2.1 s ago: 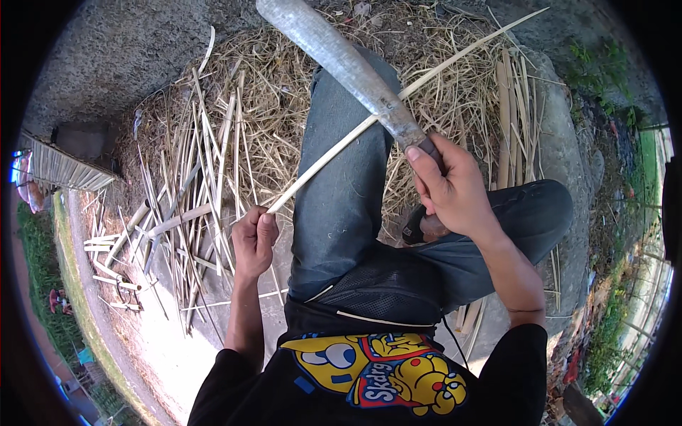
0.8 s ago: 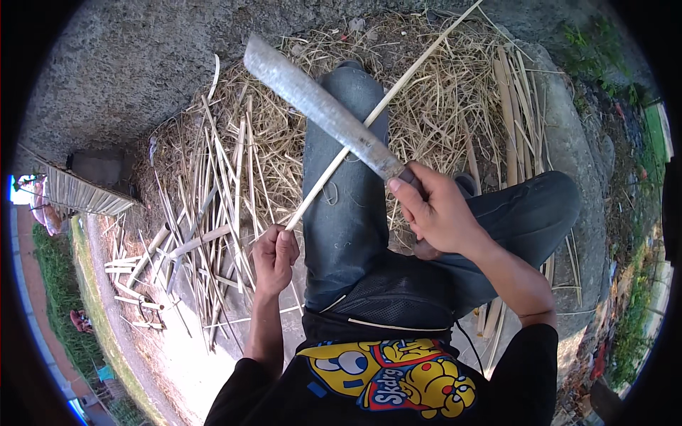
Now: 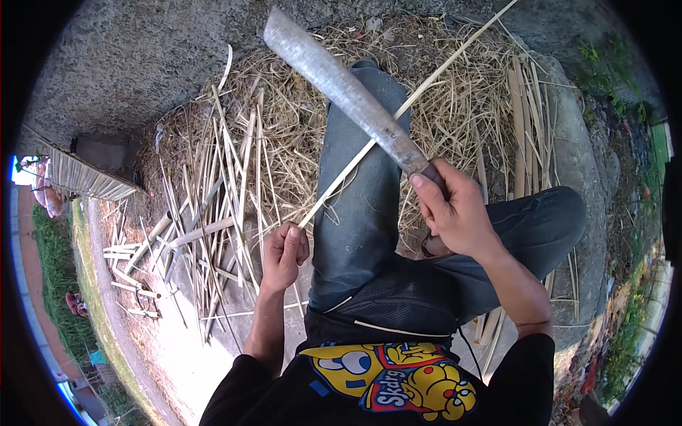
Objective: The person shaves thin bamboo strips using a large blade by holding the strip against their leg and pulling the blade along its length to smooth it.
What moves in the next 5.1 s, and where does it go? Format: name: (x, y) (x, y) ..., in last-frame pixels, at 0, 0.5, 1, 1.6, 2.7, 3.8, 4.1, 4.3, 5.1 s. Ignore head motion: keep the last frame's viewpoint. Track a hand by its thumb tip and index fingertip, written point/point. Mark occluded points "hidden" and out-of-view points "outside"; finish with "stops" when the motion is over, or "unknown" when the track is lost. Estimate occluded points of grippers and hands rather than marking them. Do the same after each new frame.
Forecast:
machete with wooden handle: (362, 109) (346, 133) (496, 75) (538, 93) (495, 82) (480, 104) (441, 90) (455, 99) (453, 109)
long thin bamboo strip: (400, 113) (356, 108) (394, 68) outside outside (289, 19) (329, 21) (326, 42) outside
left hand: (293, 223)/(303, 241) (280, 222)/(294, 245) (328, 209)/(307, 189) (284, 110)/(313, 117) (342, 130)/(376, 146) (375, 95)/(377, 83) (405, 120)/(401, 104) (235, 80)/(280, 55) outside
right hand: (410, 181)/(421, 195) (400, 198)/(412, 204) (501, 141)/(493, 152) (512, 135)/(511, 142) (484, 142)/(487, 147) (465, 166)/(470, 154) (430, 190)/(447, 169) (434, 189)/(451, 171) (436, 193)/(451, 176)

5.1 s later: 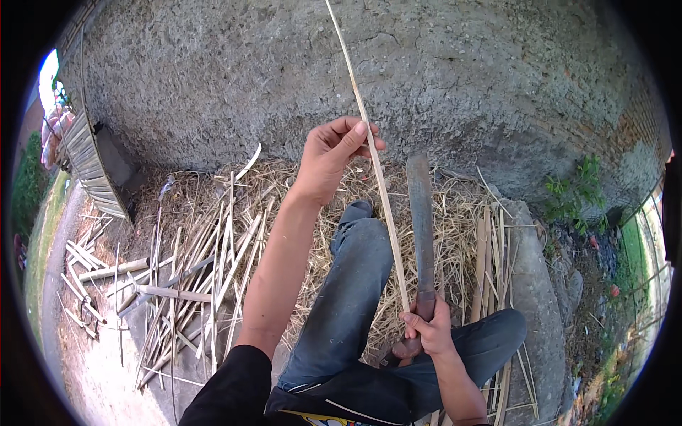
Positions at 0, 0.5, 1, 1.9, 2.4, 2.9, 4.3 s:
machete with wooden handle: (424, 253) (421, 254) (412, 257) (437, 232) (342, 268) (374, 227) (339, 267)
long thin bamboo strip: (375, 158) (334, 143) (321, 147) (304, 178) (344, 290) (350, 292) (344, 289)
left hand: (362, 122)/(372, 130) (276, 28)/(288, 28) (256, 26)/(267, 26) (303, 195)/(322, 193) (337, 293)/(344, 304) (337, 301)/(346, 311) (322, 300)/(322, 302)
right hand: (403, 312)/(416, 301) (399, 311)/(414, 300) (395, 313)/(410, 299) (420, 299)/(428, 295) (380, 299)/(403, 289) (389, 270)/(410, 258) (379, 287)/(397, 272)

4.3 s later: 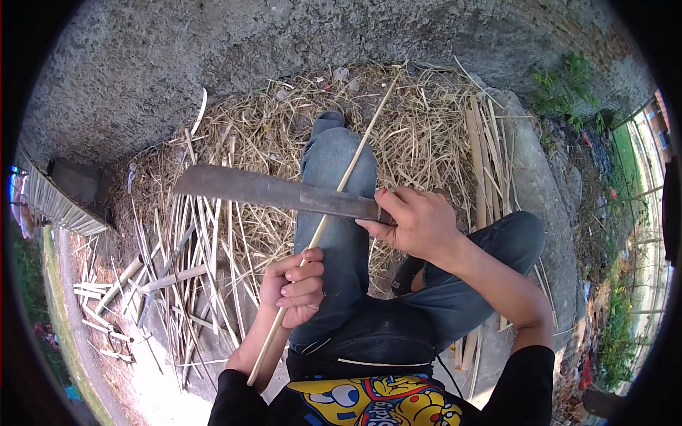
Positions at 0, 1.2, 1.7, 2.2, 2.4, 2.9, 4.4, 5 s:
machete with wooden handle: (311, 199) (311, 153) (319, 140) (309, 161) (299, 172) (325, 130) (299, 198) (424, 70)
long thin bamboo strip: (323, 226) (326, 226) (325, 228) (323, 224) (324, 228) (329, 225) (322, 233) (322, 241)
left hand: (301, 247)/(301, 251) (309, 240)/(307, 262) (307, 239)/(305, 261) (304, 239)/(319, 248) (307, 237)/(321, 252) (312, 238)/(323, 255) (304, 250)/(310, 277) (294, 291)/(303, 317)
right hand: (367, 212)/(386, 189) (366, 194)/(386, 171) (367, 188)/(390, 171) (367, 194)/(388, 171) (363, 199)/(383, 176) (365, 182)/(386, 160) (356, 208)/(380, 182) (442, 103)/(446, 121)

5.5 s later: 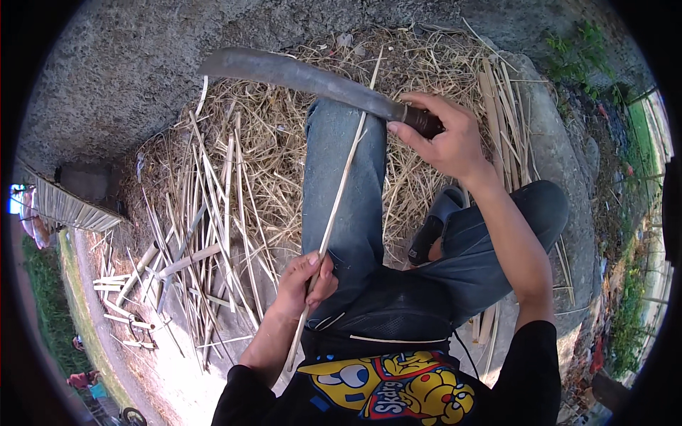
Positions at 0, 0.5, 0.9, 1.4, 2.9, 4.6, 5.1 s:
machete with wooden handle: (346, 93) (325, 209) (343, 127) (343, 116) (365, 89) (341, 156) (350, 109)
long thin bamboo strip: (336, 208) (335, 193) (334, 193) (330, 193) (324, 207) (325, 215) (325, 213)
left hand: (310, 249)/(324, 274) (306, 250)/(318, 275) (306, 251)/(318, 275) (303, 252)/(313, 278) (295, 272)/(305, 295) (299, 264)/(312, 285) (300, 263)/(312, 285)
right hand: (398, 117)/(412, 98) (368, 213)/(379, 175) (389, 165)/(420, 131) (390, 155)/(423, 131) (407, 133)/(440, 110) (396, 168)/(421, 133) (401, 151)/(428, 125)

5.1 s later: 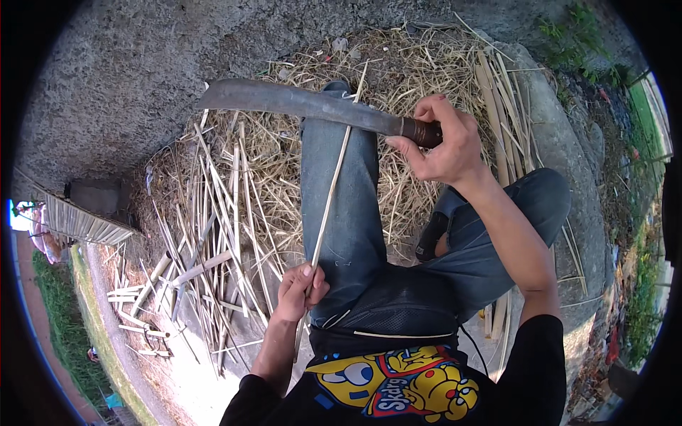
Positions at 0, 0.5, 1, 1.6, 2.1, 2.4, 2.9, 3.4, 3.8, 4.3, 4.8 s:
machete with wooden handle: (339, 111) (361, 74) (317, 223) (325, 227) (334, 206) (352, 93) (382, 54) (361, 91) (384, 81) (369, 95) (363, 103)
long thin bamboo strip: (325, 213) (324, 220) (334, 200) (332, 195) (335, 189) (331, 200) (330, 209) (336, 185) (317, 166) (320, 166) (314, 174)
left hand: (303, 262)/(316, 284) (302, 266)/(315, 286) (315, 260)/(323, 276) (313, 259)/(320, 275) (313, 258)/(320, 274) (312, 261)/(318, 279) (310, 266)/(318, 282) (319, 243)/(323, 245) (282, 242)/(277, 233) (278, 236)/(276, 226) (277, 234)/(274, 224)
right hand: (391, 147)/(415, 119) (408, 116)/(438, 92) (365, 217)/(380, 179) (369, 213)/(382, 182) (383, 194)/(390, 156) (405, 135)/(425, 107) (424, 98)/(446, 80) (408, 128)/(407, 125) (411, 121)/(410, 130) (398, 130)/(400, 148) (388, 139)/(391, 159)

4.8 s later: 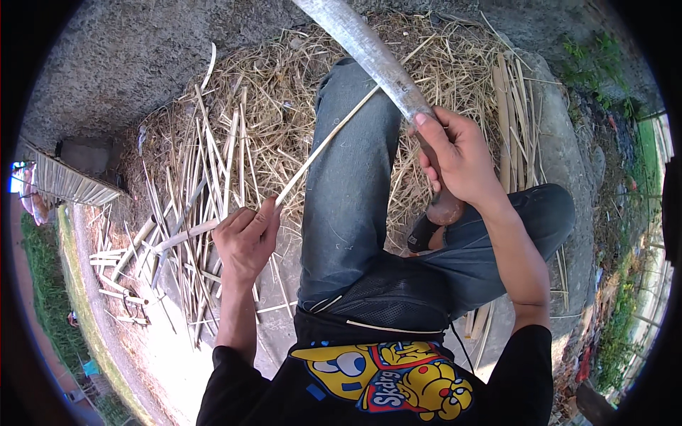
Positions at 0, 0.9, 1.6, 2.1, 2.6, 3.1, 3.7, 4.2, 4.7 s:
machete with wooden handle: (392, 79) (400, 91) (416, 99) (370, 123) (367, 124) (386, 113) (406, 109) (430, 99) (372, 127)
long thin bamboo strip: (323, 146) (321, 154) (329, 148) (331, 144) (329, 145) (330, 142) (350, 112) (358, 110) (368, 108)
left hand: (274, 206)/(273, 195) (286, 193)/(282, 180) (285, 197)/(281, 185) (289, 192)/(286, 181) (287, 192)/(285, 180) (282, 191)/(283, 175) (251, 220)/(248, 205) (250, 217)/(249, 203) (264, 209)/(262, 195)
right hand: (414, 121)/(411, 143) (415, 122)/(407, 147) (432, 127)/(422, 147) (403, 155)/(401, 177) (403, 153)/(399, 175) (410, 149)/(403, 172) (418, 135)/(409, 157) (436, 127)/(424, 147) (404, 157)/(397, 179)

